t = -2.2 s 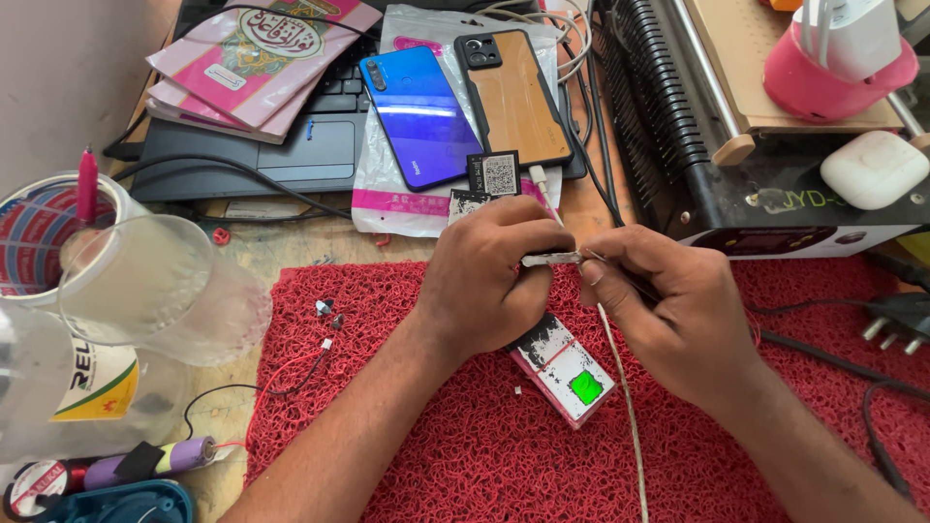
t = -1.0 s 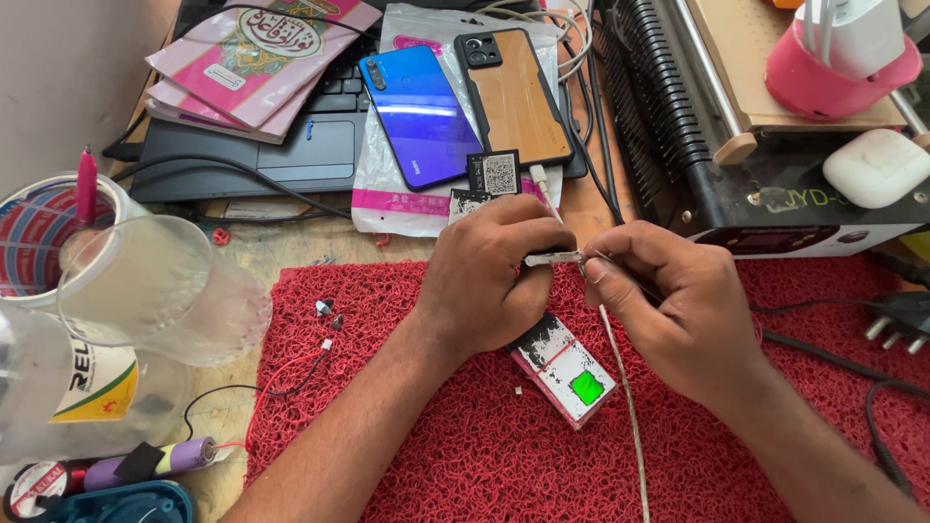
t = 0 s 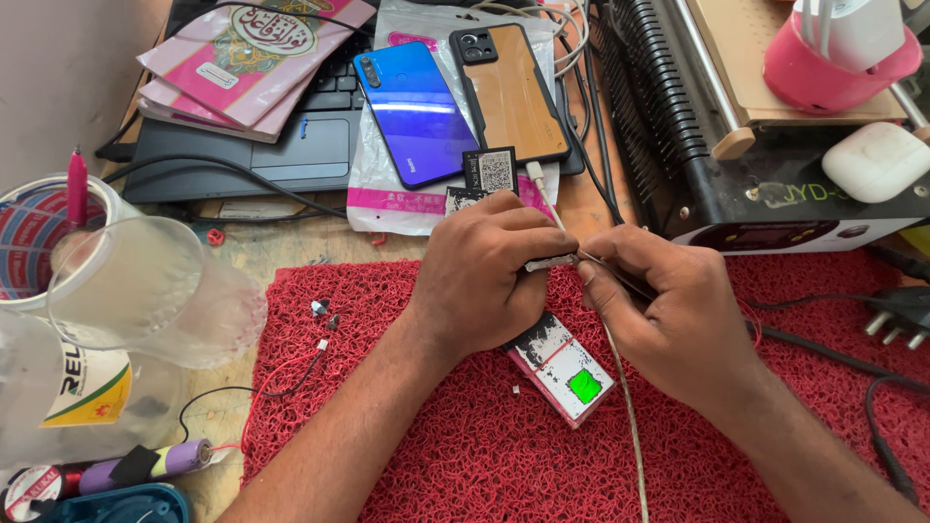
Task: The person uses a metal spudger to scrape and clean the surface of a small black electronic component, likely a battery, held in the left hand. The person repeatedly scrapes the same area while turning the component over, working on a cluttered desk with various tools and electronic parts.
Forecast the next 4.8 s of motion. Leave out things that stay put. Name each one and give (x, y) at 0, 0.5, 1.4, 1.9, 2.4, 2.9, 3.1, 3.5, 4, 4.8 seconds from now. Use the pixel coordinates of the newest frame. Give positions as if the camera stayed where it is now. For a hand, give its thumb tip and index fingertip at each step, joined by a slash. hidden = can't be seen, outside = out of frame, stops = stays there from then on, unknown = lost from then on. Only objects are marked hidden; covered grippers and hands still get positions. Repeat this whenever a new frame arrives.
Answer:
right hand: (585, 270)/(581, 261) (581, 274)/(577, 268) (584, 271)/(583, 261) (585, 270)/(584, 257) (588, 271)/(583, 256) (589, 270)/(582, 253) (593, 268)/(587, 255) (597, 263)/(586, 246) stops

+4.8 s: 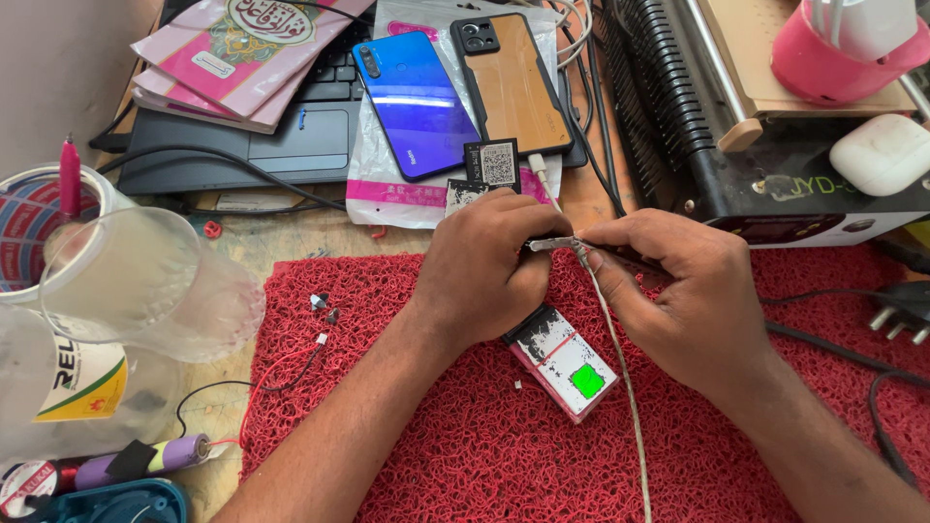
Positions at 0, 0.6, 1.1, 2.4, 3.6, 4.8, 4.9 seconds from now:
thin metal tweezers-like spudger: (625, 257) (626, 259) (624, 257) (621, 265) (605, 245) (619, 252) (619, 251)
right hand: (590, 257)/(588, 234) (592, 255)/(590, 232) (594, 251)/(592, 241) (588, 260)/(584, 245) (608, 245)/(586, 230) (593, 251)/(589, 231) (594, 251)/(592, 232)

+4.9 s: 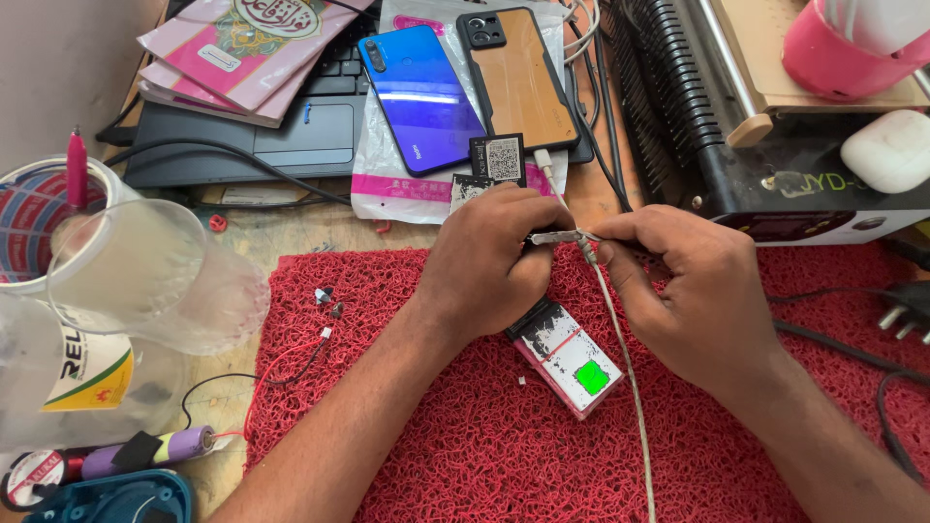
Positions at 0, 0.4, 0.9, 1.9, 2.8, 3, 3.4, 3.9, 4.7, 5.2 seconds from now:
small black battery with white QR label: (554, 237) (553, 236) (554, 237) (554, 238) (561, 241) (568, 252) (562, 244) (560, 240) (557, 247) (556, 255)
thin metal tweezers-like spudger: (628, 248) (628, 249) (631, 253) (631, 256) (638, 261) (638, 261) (634, 261) (636, 261) (619, 260) (614, 268)
left hand: (532, 250)/(558, 230) (531, 251)/(557, 231) (532, 250)/(558, 230) (533, 252)/(560, 231) (580, 258)/(570, 240) (581, 267)/(574, 242) (577, 263)/(569, 237) (577, 259)/(566, 239) (575, 268)/(566, 253) (571, 275)/(564, 264)
right hand: (602, 248)/(600, 229) (604, 248)/(602, 228) (598, 250)/(602, 228) (598, 252)/(597, 235) (605, 254)/(605, 232) (602, 251)/(604, 229) (598, 259)/(596, 229) (597, 252)/(603, 220) (589, 266)/(585, 234) (586, 275)/(575, 241)

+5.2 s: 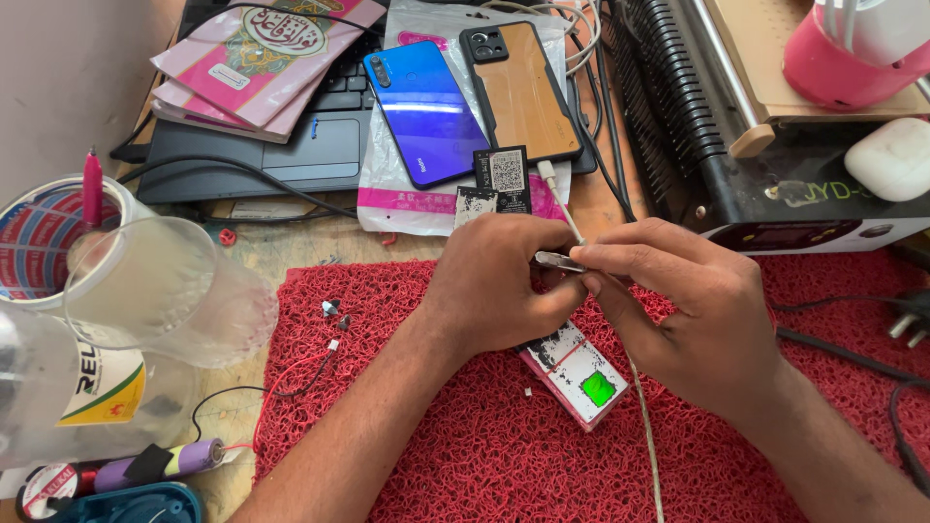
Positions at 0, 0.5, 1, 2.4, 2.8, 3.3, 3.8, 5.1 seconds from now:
thin metal tweezers-like spudger: (616, 275) (611, 281) hidden hidden hidden (633, 274) (608, 267) (754, 268)
left hand: (573, 282)/(566, 271) (576, 293)/(575, 263) (580, 297)/(580, 272) (583, 292)/(577, 263) (585, 293)/(579, 263) (582, 281)/(577, 260) (579, 279)/(571, 263) (575, 282)/(573, 251)
right hand: (588, 282)/(576, 248) (588, 287)/(578, 256) (592, 290)/(582, 265) (595, 278)/(583, 255) (589, 286)/(585, 259) (603, 274)/(602, 246) (600, 273)/(604, 251) (599, 281)/(588, 255)

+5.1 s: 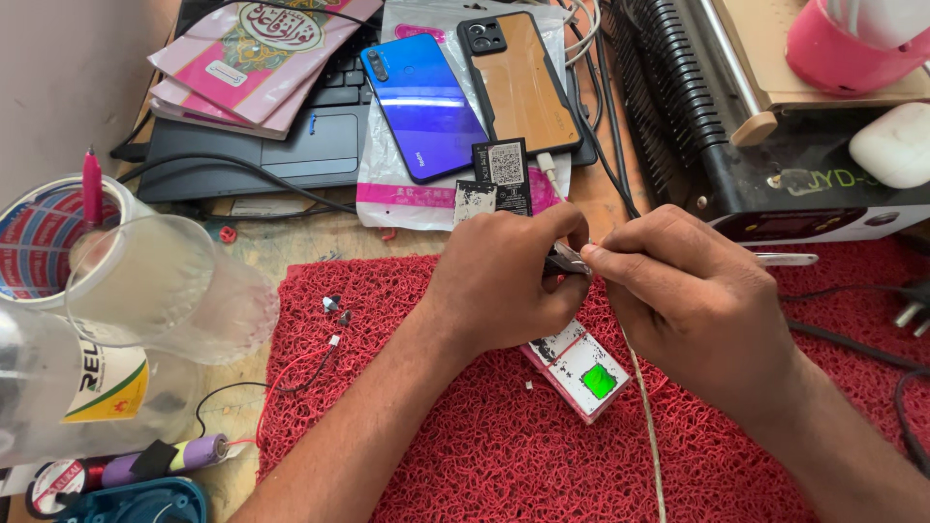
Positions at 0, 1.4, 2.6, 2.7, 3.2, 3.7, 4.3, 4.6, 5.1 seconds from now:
small black battery with white QR label: (567, 261) (575, 236) (591, 235) (569, 213) (494, 172) hidden (738, 378) (703, 266) (702, 275)
thin metal tweezers-like spudger: (759, 259) (594, 257) (634, 273) (649, 264) (616, 272) (632, 253) (733, 296) (716, 234) (690, 229)
left hand: (577, 276)/(574, 244) (576, 266)/(581, 236) (577, 270)/(577, 245) (589, 243)/(584, 216) (500, 202)/(479, 124) (545, 194)/(575, 177) (626, 189)/(629, 225) (626, 175)/(626, 210) (606, 166)/(603, 204)
right hand: (600, 274)/(589, 248) (596, 262)/(590, 235) (596, 261)/(603, 235) (611, 248)/(613, 233) (588, 273)/(586, 253) (588, 272)/(586, 207) (690, 283)/(684, 275) (684, 230)/(678, 233) (657, 241)/(662, 237)

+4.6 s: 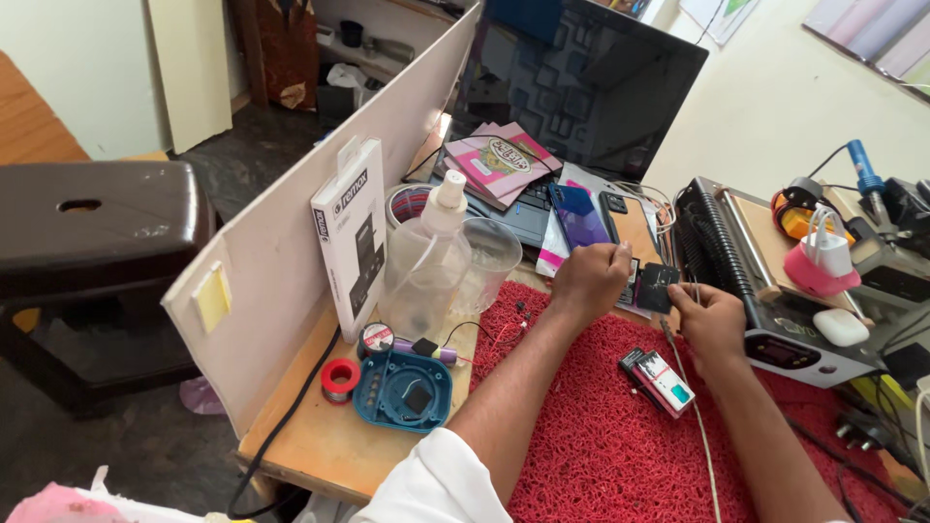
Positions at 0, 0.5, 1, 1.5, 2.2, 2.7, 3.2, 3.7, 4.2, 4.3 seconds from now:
small black battery with white QR label: (657, 288) (652, 289) (607, 263) stops
thin metal tweezers-like spudger: (696, 292) (676, 287) (630, 332) (639, 359) (642, 355) (591, 315) (607, 288) (586, 279) (593, 262) (592, 261)
rubber-banded battery stack with green sticker: (658, 382) (658, 382) (614, 346) (613, 297) (614, 291) (521, 399) stops
plain black battery with silver edge: hidden hidden hidden (603, 285) (573, 243) (555, 234) (555, 255) (548, 252) (553, 271) (555, 272)
left hand: (625, 242)/(626, 267) (610, 235)/(609, 261) (576, 217)/(574, 240) (602, 253)/(605, 248) (554, 226)/(562, 223) (547, 228)/(537, 196) (554, 259)/(553, 226) (559, 268)/(563, 242) (561, 287)/(561, 268) (561, 290)/(563, 268)
right hand: (672, 287)/(668, 289) (651, 293)/(655, 291) (602, 370)/(617, 338) (634, 274)/(618, 291) (618, 264)/(597, 286) (581, 319)/(562, 313) (599, 264)/(591, 256) (585, 269)/(573, 265) (575, 274)/(574, 267) (576, 275)/(574, 267)

